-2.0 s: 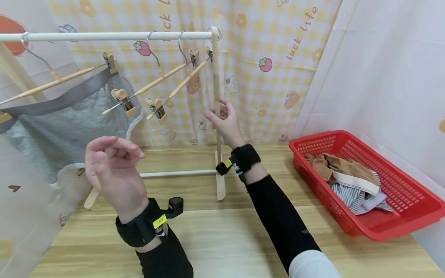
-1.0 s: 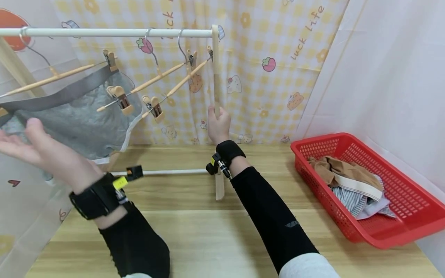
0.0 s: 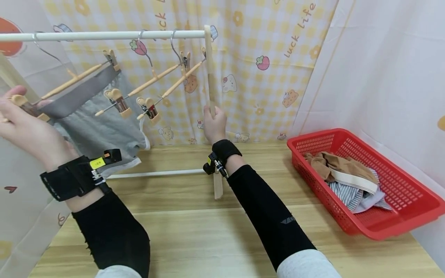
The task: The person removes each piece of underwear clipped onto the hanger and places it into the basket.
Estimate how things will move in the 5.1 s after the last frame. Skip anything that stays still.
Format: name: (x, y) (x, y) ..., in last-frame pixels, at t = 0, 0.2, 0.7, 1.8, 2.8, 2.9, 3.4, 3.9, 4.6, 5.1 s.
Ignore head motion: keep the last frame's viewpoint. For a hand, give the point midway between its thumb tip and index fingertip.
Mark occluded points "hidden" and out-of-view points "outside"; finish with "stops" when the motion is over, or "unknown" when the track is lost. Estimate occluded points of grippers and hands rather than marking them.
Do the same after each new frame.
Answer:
gray underwear: (94, 117) (104, 112) (110, 121) (140, 166) (201, 192) (202, 192) (213, 186) (226, 192) (234, 193) (234, 195)
wooden clip hanger: (75, 80) (80, 74) (75, 84) (129, 134) (194, 158) (196, 157) (204, 151) (221, 156) (231, 156) (231, 156)
left hand: (10, 92) (25, 91) (39, 120) (82, 146) (116, 151) (119, 149) (128, 141) (156, 152) (164, 154) (162, 154)
right hand: (206, 112) (206, 112) (206, 113) (372, 144) (264, 141) (263, 142) (263, 148) (290, 152) (301, 148) (301, 151)

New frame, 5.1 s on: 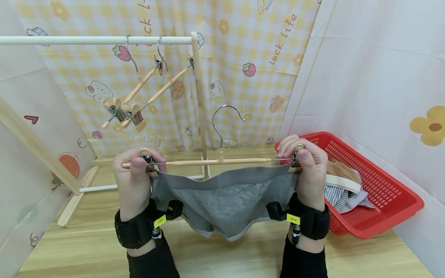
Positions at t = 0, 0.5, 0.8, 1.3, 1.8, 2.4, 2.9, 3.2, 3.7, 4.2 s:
gray underwear: (225, 201) (226, 202) (226, 202) (225, 202) (225, 202) (225, 202) (187, 223) (189, 223) stops
left hand: (149, 161) (150, 163) (149, 162) (147, 163) (148, 163) (148, 163) (150, 164) (149, 164) (148, 159) (155, 153)

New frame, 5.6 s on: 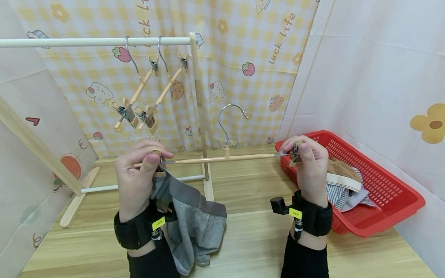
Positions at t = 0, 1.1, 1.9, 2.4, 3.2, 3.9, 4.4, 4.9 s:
wooden clip hanger: (227, 158) (229, 159) (228, 159) (226, 159) (229, 159) (229, 159) (221, 154) (192, 137)
left hand: (161, 157) (163, 160) (161, 160) (159, 164) (171, 171) (170, 169) (160, 166) (128, 166)
right hand: (290, 146) (293, 146) (292, 147) (288, 147) (293, 145) (292, 138) (296, 136) (298, 137)

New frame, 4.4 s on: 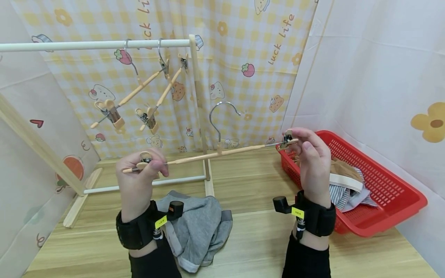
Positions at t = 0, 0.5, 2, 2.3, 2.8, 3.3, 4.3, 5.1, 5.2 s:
wooden clip hanger: (220, 154) (191, 136) (27, 144) (22, 143) (72, 120) (89, 98) (98, 88) stops
left hand: (160, 166) (128, 166) (24, 192) (27, 190) (46, 172) (69, 147) (63, 116) (84, 144) (85, 145)
right hand: (294, 135) (296, 136) (292, 140) (291, 139) (291, 139) (291, 140) (288, 139) (253, 147) (233, 156)

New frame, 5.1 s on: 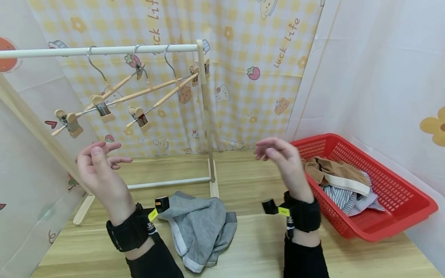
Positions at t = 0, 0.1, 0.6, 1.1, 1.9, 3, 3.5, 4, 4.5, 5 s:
gray underwear: (200, 228) (200, 228) (200, 228) (193, 237) (207, 222) (249, 173) (287, 153) (321, 140) (342, 141) hidden
right hand: (257, 149) (238, 157) (181, 199) (182, 215) (201, 200) (255, 154) (301, 137) (336, 134) (358, 141) unknown

